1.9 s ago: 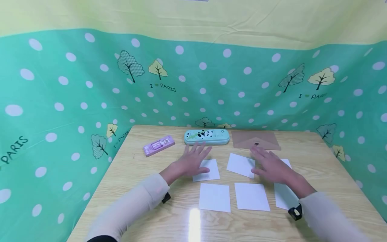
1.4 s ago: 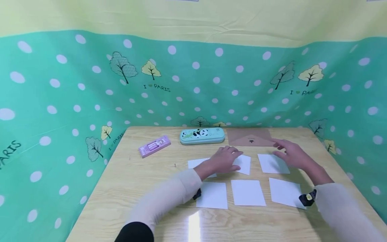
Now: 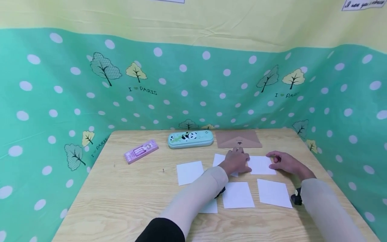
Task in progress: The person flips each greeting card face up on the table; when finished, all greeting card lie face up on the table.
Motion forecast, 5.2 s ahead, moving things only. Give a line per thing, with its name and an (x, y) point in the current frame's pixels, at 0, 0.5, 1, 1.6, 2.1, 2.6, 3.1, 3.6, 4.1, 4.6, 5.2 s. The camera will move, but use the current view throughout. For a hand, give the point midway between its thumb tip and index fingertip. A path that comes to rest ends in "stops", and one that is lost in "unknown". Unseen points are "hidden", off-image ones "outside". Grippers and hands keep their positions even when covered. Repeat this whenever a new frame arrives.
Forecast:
white greeting card with plum blossoms: (262, 165) (261, 166) (262, 166) (260, 159) (261, 152) (260, 159) (261, 162) stops
left hand: (250, 166) (250, 166) (250, 166) (247, 157) (249, 157) (252, 161) (252, 165) (252, 167) (255, 169) (260, 190) (263, 198)
right hand: (267, 162) (269, 162) (268, 160) (270, 154) (273, 153) (269, 158) (269, 162) (269, 163) (272, 163) (278, 178) (283, 189)

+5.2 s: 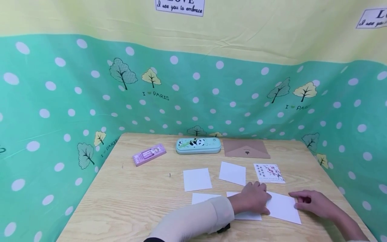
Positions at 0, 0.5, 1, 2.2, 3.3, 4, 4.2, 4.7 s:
white greeting card with red calligraphy: (283, 207) (283, 207) (284, 207) (290, 195) (286, 199) (280, 202) stops
left hand: (270, 209) (269, 210) (269, 208) (272, 191) (269, 207) (266, 203) (261, 196) (235, 173)
right hand: (292, 202) (290, 201) (290, 200) (300, 195) (291, 199) (290, 191) (283, 183) (251, 175)

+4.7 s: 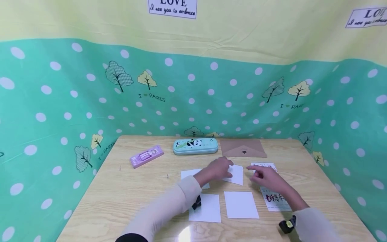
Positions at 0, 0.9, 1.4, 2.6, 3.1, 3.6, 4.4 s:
white greeting card with sunflowers: (234, 174) (229, 173) (229, 173) (228, 172) (229, 164) (230, 165) (230, 171)
left hand: (232, 173) (219, 173) (218, 173) (215, 172) (213, 168) (215, 164) (220, 172)
right hand: (248, 174) (240, 173) (239, 172) (238, 168) (239, 165) (238, 163) (235, 169)

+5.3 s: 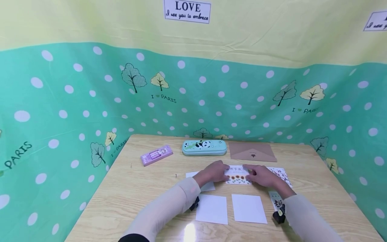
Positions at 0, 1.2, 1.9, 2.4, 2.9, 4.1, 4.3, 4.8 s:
left hand: (228, 175) (238, 209) (236, 212) (237, 212) (233, 198) (237, 205) stops
right hand: (243, 172) (251, 200) (252, 201) (252, 202) (254, 198) (256, 202) (255, 204) (255, 206)

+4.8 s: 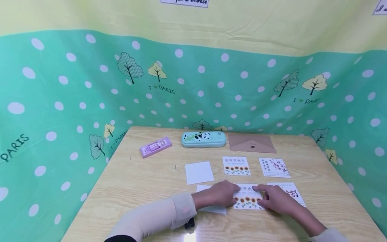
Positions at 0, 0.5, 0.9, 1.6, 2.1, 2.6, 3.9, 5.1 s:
white greeting card with sunflowers: (248, 197) (239, 194) stops
white greeting card with sunflowers: (199, 172) (199, 172) (199, 172) (199, 171) (199, 172) (200, 174) (198, 160) (200, 164)
left hand: (237, 199) (218, 182) (187, 172) (186, 174) (186, 174) (186, 175) (183, 161) (190, 163)
right hand: (253, 197) (243, 179) (216, 166) (207, 167) (207, 167) (209, 167) (208, 160) (206, 163)

